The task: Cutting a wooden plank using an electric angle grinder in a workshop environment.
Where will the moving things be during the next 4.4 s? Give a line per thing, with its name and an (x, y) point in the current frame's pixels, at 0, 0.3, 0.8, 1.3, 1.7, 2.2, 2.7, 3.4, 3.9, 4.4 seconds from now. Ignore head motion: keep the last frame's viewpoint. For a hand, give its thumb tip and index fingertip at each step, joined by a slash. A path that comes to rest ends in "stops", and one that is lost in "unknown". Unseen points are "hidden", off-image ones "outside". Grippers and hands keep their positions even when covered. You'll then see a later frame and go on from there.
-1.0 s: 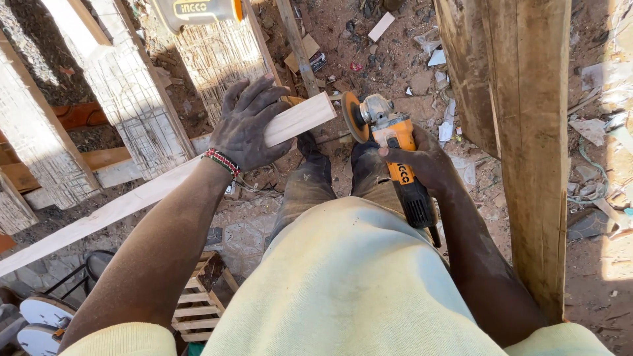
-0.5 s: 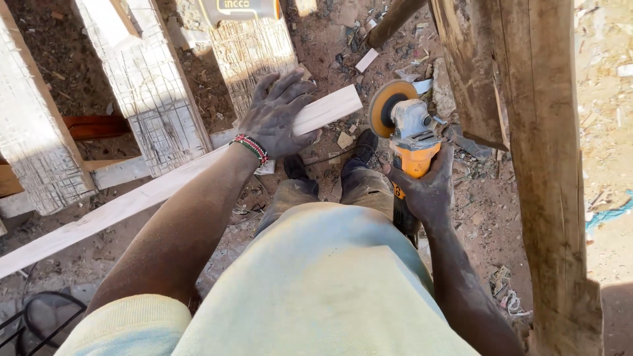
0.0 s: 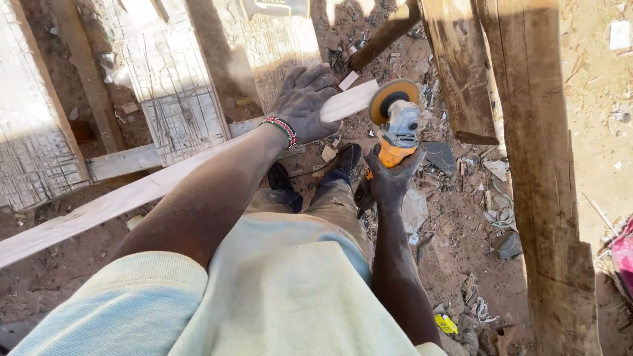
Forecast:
orange and black angle grinder: (398, 136) (394, 152) (363, 163) (413, 138) (425, 74) (435, 69) (434, 133) (392, 147) (364, 134) (369, 108)
long pale wooden plank: (163, 182) (160, 183) (154, 187) (179, 180) (177, 190) (177, 193) (183, 197) (175, 196) (245, 194) outside
left hand: (341, 126)/(342, 94) (339, 126)/(340, 92) (339, 128)/(340, 96) (337, 128)/(334, 102) (338, 99)/(331, 58) (335, 88)/(337, 57) (353, 128)/(345, 82) (342, 128)/(346, 92) (332, 134)/(321, 113) (169, 317)/(142, 321)
right hand: (370, 151)/(424, 145) (383, 143)/(408, 137) (361, 155)/(358, 151) (399, 137)/(413, 126) (392, 90)/(428, 49) (408, 89)/(429, 62) (412, 121)/(427, 126) (398, 146)/(400, 144) (401, 129)/(393, 127) (382, 114)/(377, 110)

